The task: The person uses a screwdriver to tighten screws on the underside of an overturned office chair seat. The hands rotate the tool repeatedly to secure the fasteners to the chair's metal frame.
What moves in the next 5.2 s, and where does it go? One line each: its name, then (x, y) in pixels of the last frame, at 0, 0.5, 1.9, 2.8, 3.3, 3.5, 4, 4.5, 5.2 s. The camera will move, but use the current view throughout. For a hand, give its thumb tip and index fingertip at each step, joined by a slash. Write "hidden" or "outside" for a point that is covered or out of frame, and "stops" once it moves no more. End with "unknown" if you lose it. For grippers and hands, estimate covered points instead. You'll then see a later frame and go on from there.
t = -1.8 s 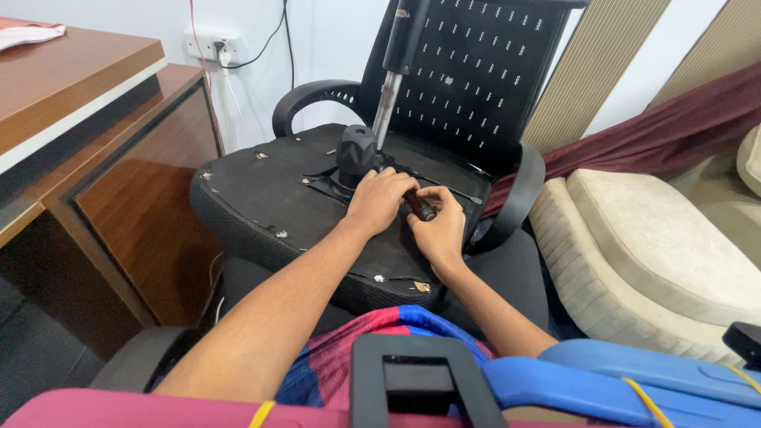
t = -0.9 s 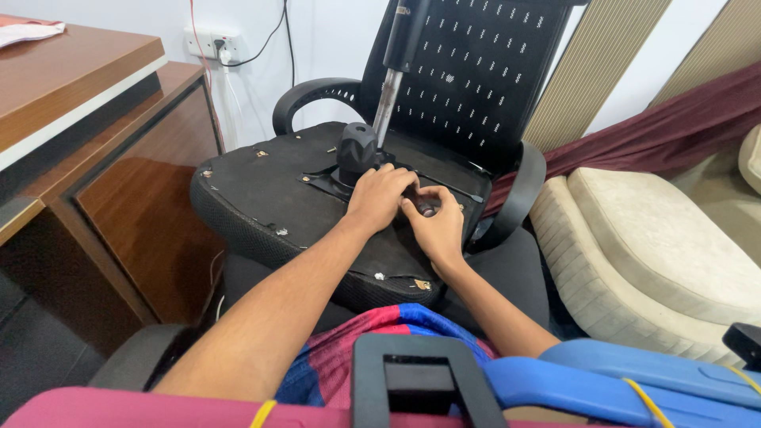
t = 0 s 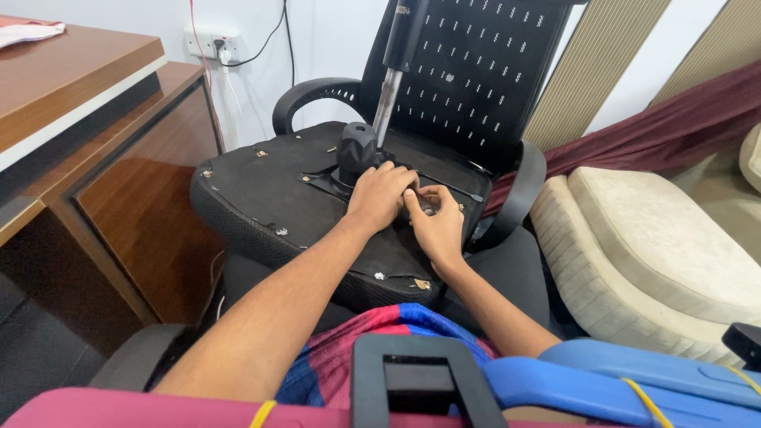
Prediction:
screwdriver with dark red handle: (420, 201) (415, 200) (417, 199) (415, 201) (414, 203) (417, 201) (417, 203) (417, 200) (459, 164)
left hand: (404, 195)/(412, 188) (404, 196)/(414, 190) (401, 198)/(410, 190) (405, 195)/(411, 192) (401, 197)/(412, 190) (403, 194)/(410, 188) (402, 197)/(415, 192) (405, 202)/(410, 187) (407, 200)/(412, 169)
right hand: (408, 195)/(417, 196) (407, 208)/(418, 191) (404, 203)/(417, 188) (407, 208)/(415, 193) (408, 212)/(419, 191) (404, 202)/(419, 191) (420, 215)/(417, 191) (404, 201)/(415, 187) (468, 161)/(483, 150)

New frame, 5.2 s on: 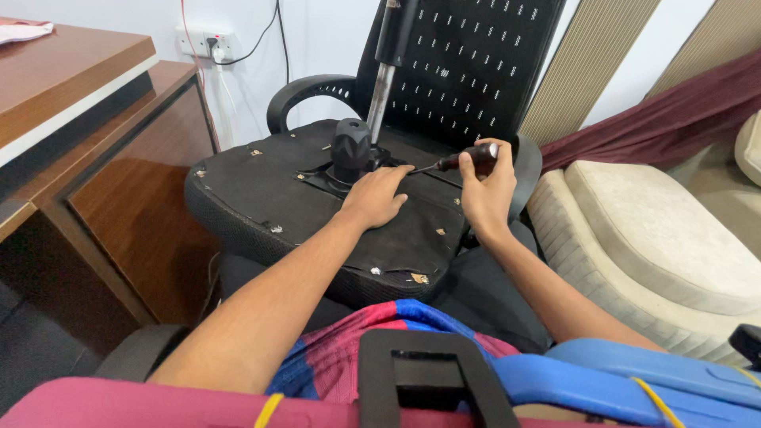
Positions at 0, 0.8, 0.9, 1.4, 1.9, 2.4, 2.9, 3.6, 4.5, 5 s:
screwdriver with dark red handle: (455, 160) (487, 192) (487, 193) (485, 195) (482, 195) (480, 199) (480, 194) (471, 197) stops
left hand: (404, 198)/(408, 166) (441, 231)/(438, 199) (441, 231)/(436, 199) (437, 226)/(434, 200) (435, 226)/(433, 200) (433, 224)/(431, 199) (433, 225)/(430, 199) (428, 220)/(423, 197) stops
right hand: (464, 157)/(480, 146) (509, 180)/(516, 173) (514, 178)/(513, 181) (509, 185)/(522, 169) (507, 174)/(513, 170) (506, 181)/(509, 177) (502, 177)/(513, 173) (490, 178)/(497, 183) (496, 182)/(503, 179) (495, 181)/(498, 183)

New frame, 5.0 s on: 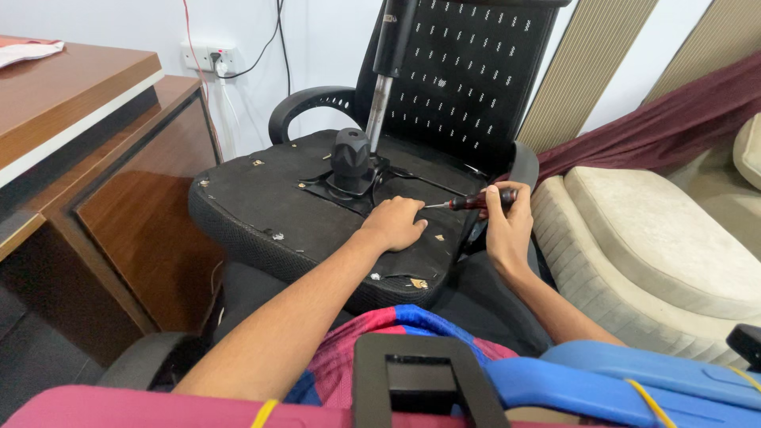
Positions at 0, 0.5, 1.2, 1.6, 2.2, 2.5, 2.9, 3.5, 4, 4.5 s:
right hand: (493, 188)/(495, 189) (490, 190)/(507, 178) (490, 186)/(496, 183) (488, 194)/(501, 177) (488, 191)/(503, 175) (488, 197)/(500, 179) (487, 188)/(491, 186) (489, 193)/(492, 190) (484, 192)/(502, 177) (485, 191)/(500, 191)

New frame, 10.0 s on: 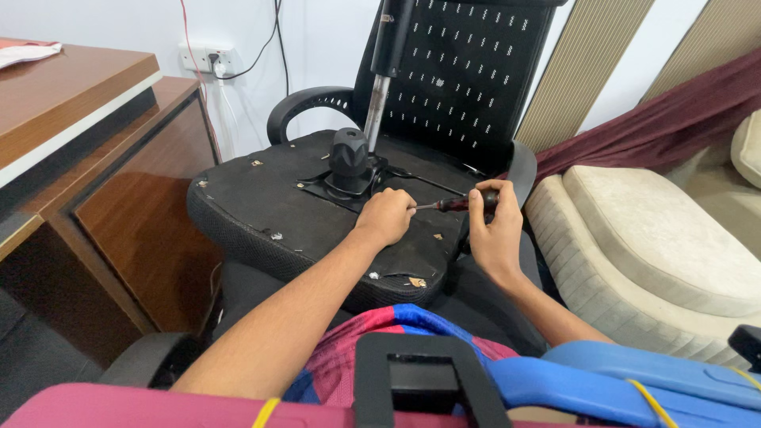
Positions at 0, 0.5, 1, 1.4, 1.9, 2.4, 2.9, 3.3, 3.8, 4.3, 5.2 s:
right hand: (473, 192)/(481, 189) (472, 196)/(491, 174) (470, 192)/(481, 191) (472, 196)/(493, 169) (476, 190)/(488, 187) (478, 192)/(499, 168) (474, 193)/(488, 186) (474, 198)/(491, 175) (477, 190)/(487, 185) (477, 196)/(487, 182) (479, 198)/(494, 175)

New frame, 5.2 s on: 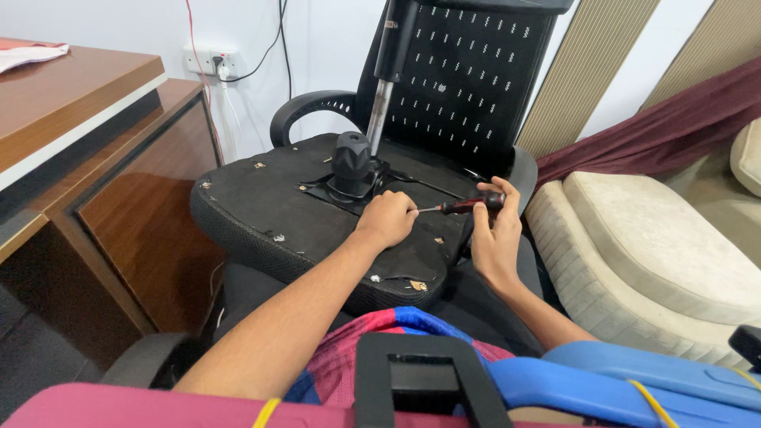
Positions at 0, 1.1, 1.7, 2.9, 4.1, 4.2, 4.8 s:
right hand: (480, 204)/(496, 180) (479, 197)/(486, 193) (481, 206)/(495, 180) (480, 198)/(488, 195) (482, 205)/(496, 184) stops

